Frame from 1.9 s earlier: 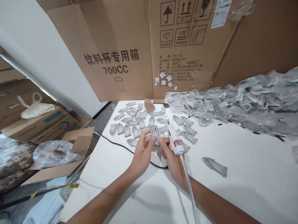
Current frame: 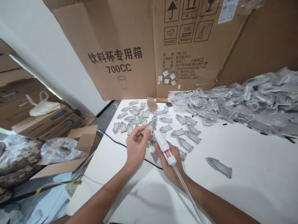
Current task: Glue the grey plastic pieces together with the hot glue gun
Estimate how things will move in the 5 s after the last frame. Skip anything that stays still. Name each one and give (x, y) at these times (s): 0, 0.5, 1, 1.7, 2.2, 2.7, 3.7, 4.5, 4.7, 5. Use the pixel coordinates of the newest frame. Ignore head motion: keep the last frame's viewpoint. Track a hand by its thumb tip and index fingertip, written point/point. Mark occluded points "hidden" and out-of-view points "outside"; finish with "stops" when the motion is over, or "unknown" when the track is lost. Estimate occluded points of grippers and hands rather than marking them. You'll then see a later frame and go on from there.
white hot glue gun: (164, 147) (164, 146) (164, 146) (165, 146) (170, 143) (169, 145) (164, 146) stops
pointed grey plastic piece: (150, 128) (149, 128) (150, 128) (150, 125) (144, 122) (143, 124) (149, 127) (142, 124) (142, 125) (142, 127)
left hand: (152, 129)/(148, 127) (152, 130)/(148, 128) (151, 130)/(148, 128) (148, 130)/(146, 126) (142, 125)/(142, 123) (149, 128)/(147, 126) (152, 131)/(150, 128) (146, 127)/(142, 126) stops
right hand: (156, 146)/(157, 152) (156, 145)/(161, 157) (155, 145)/(163, 158) (156, 144)/(161, 157) (159, 142)/(159, 150) (159, 144)/(159, 151) (156, 145)/(159, 153) stops

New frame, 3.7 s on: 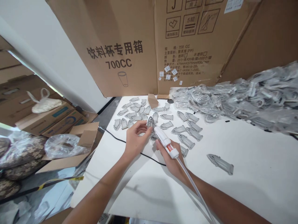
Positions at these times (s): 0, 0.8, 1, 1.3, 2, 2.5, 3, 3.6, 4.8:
white hot glue gun: (165, 142) (167, 142) (167, 141) (166, 142) (165, 142) (164, 143) (165, 143) (167, 141) (189, 147)
pointed grey plastic piece: (150, 123) (143, 120) (142, 121) (143, 123) (145, 126) (145, 126) (144, 126) (144, 128) (223, 144)
pointed grey plastic piece: (220, 164) (220, 164) (220, 164) (220, 164) (220, 164) (220, 164) (220, 164) (220, 164) (233, 159)
left hand: (153, 128)/(151, 124) (147, 123)/(143, 123) (148, 123)/(142, 122) (147, 123)/(143, 121) (151, 126)/(147, 122) (151, 126)/(147, 121) (150, 125)/(147, 121) (149, 128)/(151, 126) (232, 158)/(232, 147)
right hand: (157, 142)/(160, 149) (158, 141)/(159, 149) (158, 141)/(160, 149) (157, 141)/(159, 150) (157, 141)/(159, 150) (157, 142)/(163, 152) (156, 142)/(163, 152) (156, 140)/(161, 153) (178, 135)/(190, 151)

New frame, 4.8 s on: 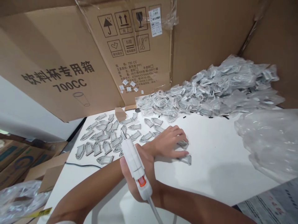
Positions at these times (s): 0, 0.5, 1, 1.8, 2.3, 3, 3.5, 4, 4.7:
white hot glue gun: (135, 167) (132, 168) (129, 169) (127, 164) (126, 163) (126, 164) (127, 164) (128, 163) (130, 161)
pointed grey plastic piece: (184, 159) (163, 152) (107, 149) (103, 155) (106, 150) (106, 151) (105, 152) (105, 153) (102, 154)
left hand: (188, 156)/(188, 145) (169, 158)/(168, 150) (112, 149)/(110, 142) (109, 152)/(110, 147) (109, 152)/(110, 149) (109, 152)/(110, 148) (110, 152)/(110, 149) (110, 153)/(110, 149) (106, 154)/(107, 150)

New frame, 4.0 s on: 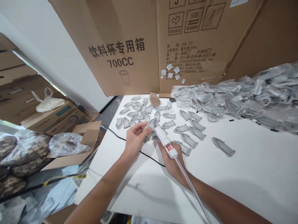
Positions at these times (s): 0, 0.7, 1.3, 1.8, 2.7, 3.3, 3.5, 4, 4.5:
pointed grey plastic piece: (150, 126) (148, 126) (145, 120) (143, 125) (144, 127) stops
left hand: (153, 127)/(150, 125) (148, 128)/(149, 125) (148, 125)/(142, 120) (149, 126)/(144, 123) stops
right hand: (159, 141)/(168, 153) (159, 140)/(165, 156) (161, 140)/(165, 151) (160, 141)/(162, 150) (157, 144)/(161, 152) (157, 145)/(164, 155) unknown

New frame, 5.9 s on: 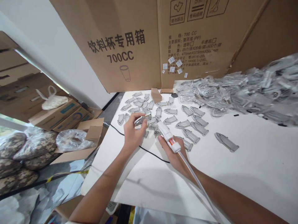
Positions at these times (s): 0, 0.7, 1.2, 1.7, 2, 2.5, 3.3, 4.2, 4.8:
white hot glue gun: (168, 136) (175, 145) (185, 133) (175, 130) (145, 119) (86, 109) (129, 101) (131, 103) (131, 103)
pointed grey plastic piece: (142, 119) (158, 140) (163, 135) (158, 140) hidden hidden hidden hidden hidden
bunch of grey plastic pieces: (139, 106) (139, 106) (139, 106) (139, 106) (139, 106) (136, 117) (147, 120) stops
left hand: (146, 120)/(145, 116) (161, 142)/(164, 141) (166, 137)/(168, 136) (170, 149)/(168, 134) (148, 139)/(149, 127) (85, 119)/(87, 111) (120, 103)/(128, 99) (139, 136)/(129, 114) (146, 134)/(133, 117)
right hand: (160, 137)/(167, 148) (164, 140)/(167, 147) (174, 131)/(169, 131) (165, 133)/(164, 127) (139, 138)/(148, 121) (118, 105)/(124, 99) (130, 113)/(136, 106) (141, 114)/(143, 107) (139, 120)/(142, 115)

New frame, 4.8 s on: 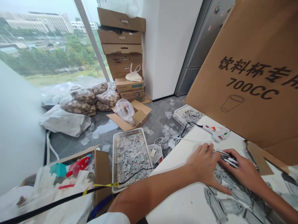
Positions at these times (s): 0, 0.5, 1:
bunch of grey plastic pieces: (226, 166) (229, 166) (233, 166)
left hand: (232, 194)/(220, 155) (232, 187)/(218, 156) (228, 175)/(220, 158)
right hand: (219, 160)/(221, 154) (222, 161)/(225, 157) (225, 163)/(229, 160)

